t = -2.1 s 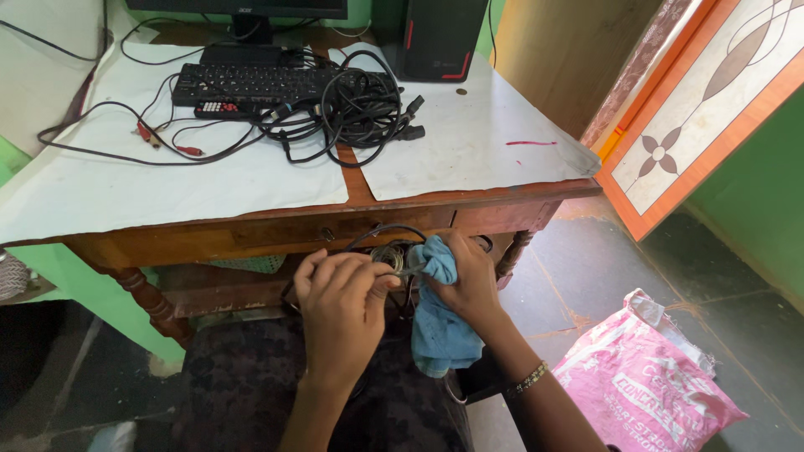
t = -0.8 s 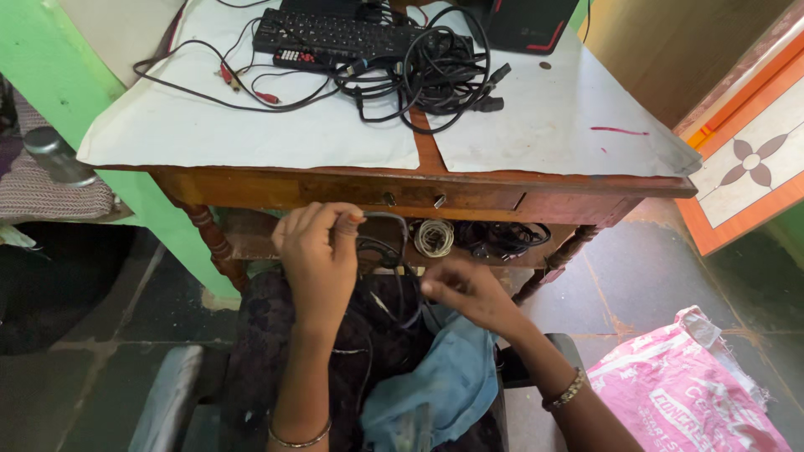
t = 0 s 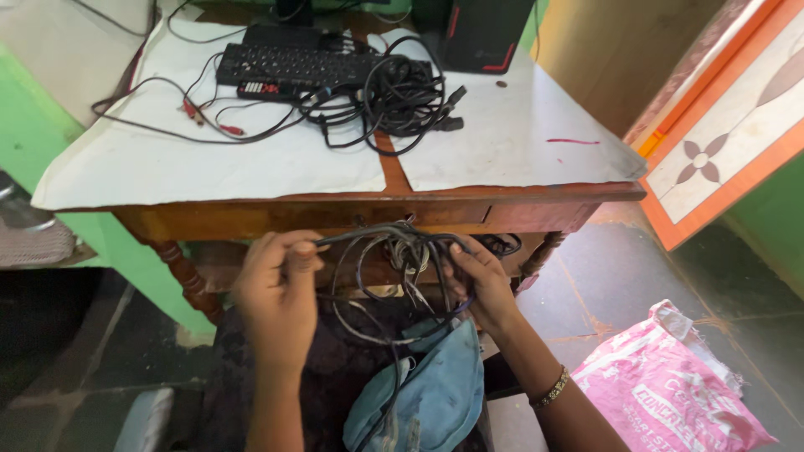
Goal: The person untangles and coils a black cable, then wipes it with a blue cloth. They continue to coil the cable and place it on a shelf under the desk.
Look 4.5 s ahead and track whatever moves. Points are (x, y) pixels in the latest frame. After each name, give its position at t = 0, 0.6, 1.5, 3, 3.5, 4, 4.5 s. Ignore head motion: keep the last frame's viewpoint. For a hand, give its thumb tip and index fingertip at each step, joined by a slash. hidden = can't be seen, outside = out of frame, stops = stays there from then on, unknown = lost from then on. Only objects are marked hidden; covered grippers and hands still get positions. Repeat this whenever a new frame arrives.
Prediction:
long black cable: (392, 270) (479, 238) (472, 240) (443, 257) (480, 242) (526, 231) (532, 254)
left hand: (311, 237)/(316, 238) (286, 233)/(289, 245) (448, 288)/(434, 268) (269, 236)/(291, 236) (269, 235)/(291, 240) (307, 234)/(324, 242) (362, 241)/(373, 246)
right hand: (456, 247)/(442, 242) (568, 220)/(559, 217) (550, 221)/(541, 225) (544, 239)/(543, 226) (650, 246)/(669, 234) (791, 273)/outside (707, 236)/outside

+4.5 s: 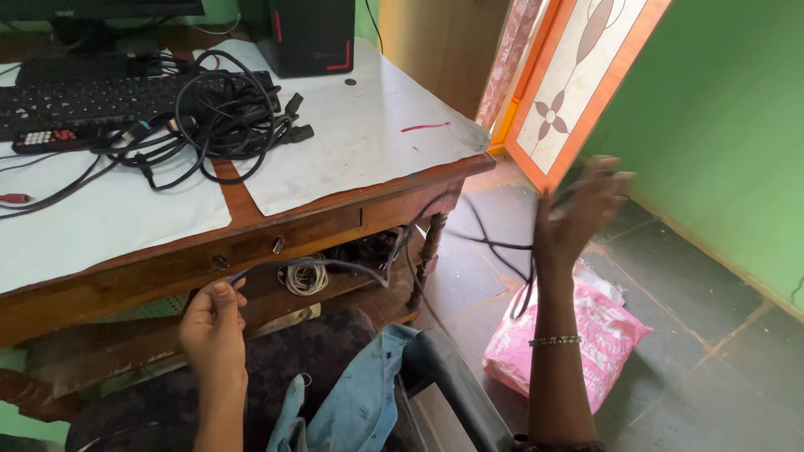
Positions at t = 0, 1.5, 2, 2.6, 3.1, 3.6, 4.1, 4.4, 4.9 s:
long black cable: (402, 245) (312, 277) (316, 286) (315, 292) (296, 289) (302, 297) (321, 281) (327, 275) (341, 272)
blue cloth: (352, 395) (352, 395) (352, 395) (342, 442) (311, 317) (306, 375) (355, 340) (380, 320) (388, 315)
left hand: (220, 283)/(240, 282) (262, 285)/(267, 282) (265, 291)/(267, 293) (260, 295)/(260, 301) (283, 292)/(280, 295) (310, 298)/(308, 295) (271, 289)/(274, 283) (261, 291)/(263, 285) (311, 297)/(291, 289)
right hand: (545, 187)/(608, 165) (357, 271)/(374, 270) (356, 292)/(363, 261) (362, 412)/(351, 388) (348, 273)/(352, 262) (316, 286)/(312, 278) (375, 248)/(381, 261) (402, 235)/(406, 246) (403, 235)/(410, 248)

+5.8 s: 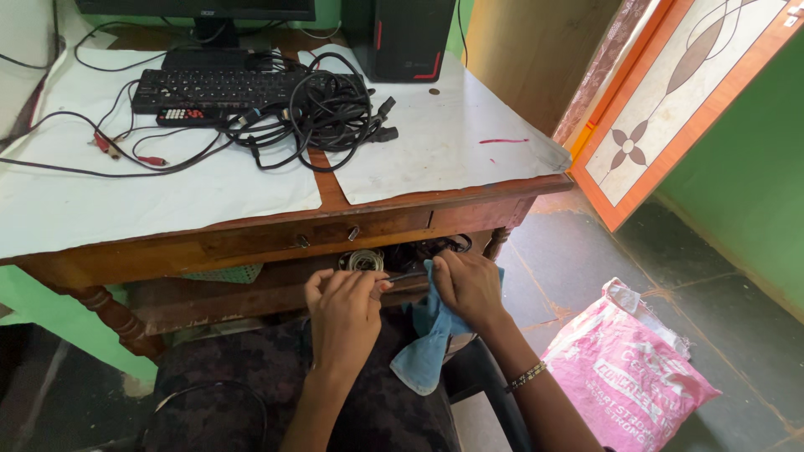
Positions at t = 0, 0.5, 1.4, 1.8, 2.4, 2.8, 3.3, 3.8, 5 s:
long black cable: (404, 277) (413, 262) (411, 273) (407, 290) (389, 275) (398, 272) (398, 247) (399, 281) (392, 276)
blue cloth: (430, 333) (449, 324) (449, 332) (429, 345) (424, 340) (426, 327) (441, 318) (421, 324) (430, 308)
left hand: (380, 286)/(383, 281) (357, 276)/(358, 271) (395, 282)/(391, 254) (403, 295)/(400, 286) (367, 281)/(369, 277) (360, 284)/(363, 278) (338, 273)/(336, 270) (387, 287)/(389, 269) (356, 279)/(353, 281)
right hand: (437, 259)/(448, 272) (469, 251)/(476, 265) (446, 261)/(458, 273) (424, 273)/(441, 284) (413, 282)/(433, 272) (430, 277)/(450, 268) (456, 263)/(472, 260) (408, 294)/(431, 286) (439, 270)/(450, 256)

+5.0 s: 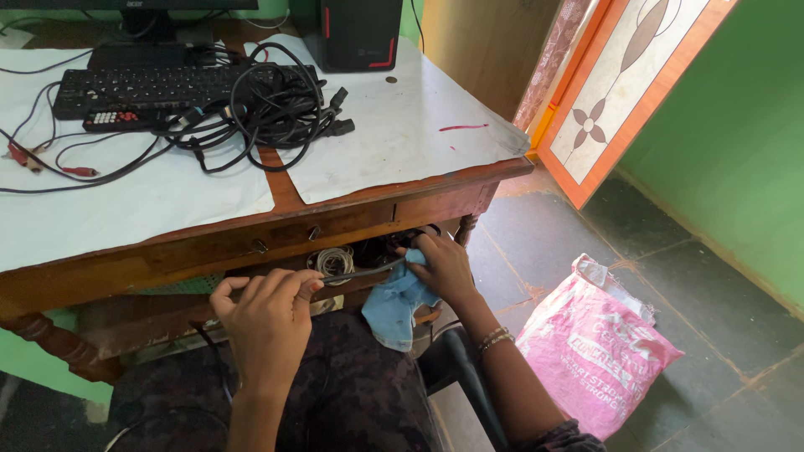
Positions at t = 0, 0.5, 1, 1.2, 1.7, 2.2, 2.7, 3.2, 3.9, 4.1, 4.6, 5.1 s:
long black cable: (358, 274) (362, 275) (336, 276) (336, 278) (346, 282) (333, 268) (346, 251) (362, 279) (352, 275) (354, 275) (361, 263) (347, 261)
blue cloth: (396, 304) (396, 300) (386, 310) (378, 316) (370, 322) (371, 319) (394, 303) (379, 328) (375, 324) (381, 323) (404, 304) (413, 354)
left hand: (317, 281)/(314, 283) (313, 285)/(314, 286) (265, 277)/(268, 281) (309, 294)/(315, 277) (341, 287)/(345, 281) (276, 273)/(277, 267) (275, 266)/(271, 248) (351, 295)/(359, 282) (322, 279)/(322, 279) (321, 278)/(317, 277) (305, 273)/(298, 278) (289, 275)/(286, 262)
right hand: (407, 262)/(418, 248) (413, 262)/(418, 245) (394, 266)/(407, 257) (372, 282)/(385, 268) (367, 294)/(375, 276) (389, 291)/(394, 276) (413, 269)/(420, 253) (377, 308)/(376, 285) (393, 293)/(397, 273) (403, 293)/(409, 273) (423, 281)/(424, 255) (404, 299)/(407, 294)

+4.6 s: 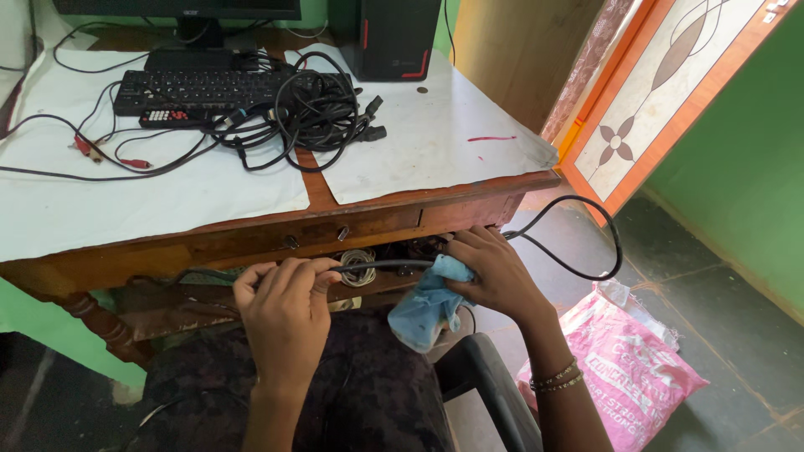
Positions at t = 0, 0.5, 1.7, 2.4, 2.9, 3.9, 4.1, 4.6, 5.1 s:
long black cable: (389, 262) (375, 260) (365, 270) (379, 272) (400, 256) (438, 191) (429, 171) (468, 178) (457, 206)
blue cloth: (427, 305) (434, 355) (398, 336) (387, 339) (364, 384) stops
left hand: (339, 267)/(331, 271) (321, 269)/(319, 257) (331, 263)/(325, 265) (318, 268)/(314, 268) (319, 269)/(316, 268) (364, 294)/(358, 287) (342, 283)/(336, 278) (338, 278)/(330, 273) (340, 276)/(335, 274)
right hand: (447, 284)/(450, 259) (428, 301)/(430, 296) (418, 295)/(396, 268) (400, 330)/(392, 307) (413, 313)/(421, 308) (458, 236)/(437, 238) (504, 222)/(473, 229) (601, 200)/(598, 198) (556, 210)/(551, 205)

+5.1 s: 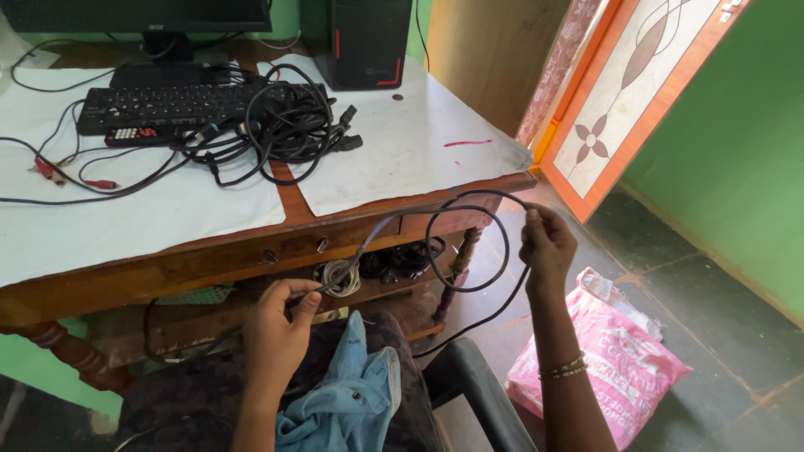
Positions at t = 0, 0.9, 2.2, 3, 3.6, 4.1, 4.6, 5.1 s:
long black cable: (433, 213) (388, 241) (373, 252) (421, 303) (471, 326) (478, 340) (514, 288) (583, 293)
left hand: (319, 291)/(314, 288) (369, 301)/(337, 260) (256, 277)/(272, 273) (273, 278)/(289, 277) (303, 278)/(316, 281) (308, 280)/(322, 286) (377, 279)/(375, 286) (439, 252)/(438, 262)
right hand: (531, 213)/(527, 208) (458, 230)/(450, 222) (451, 250)/(449, 240) (544, 259)/(545, 281) (631, 237)/(658, 228) (602, 221)/(603, 227) (608, 185)/(632, 196) (647, 151)/(671, 143)

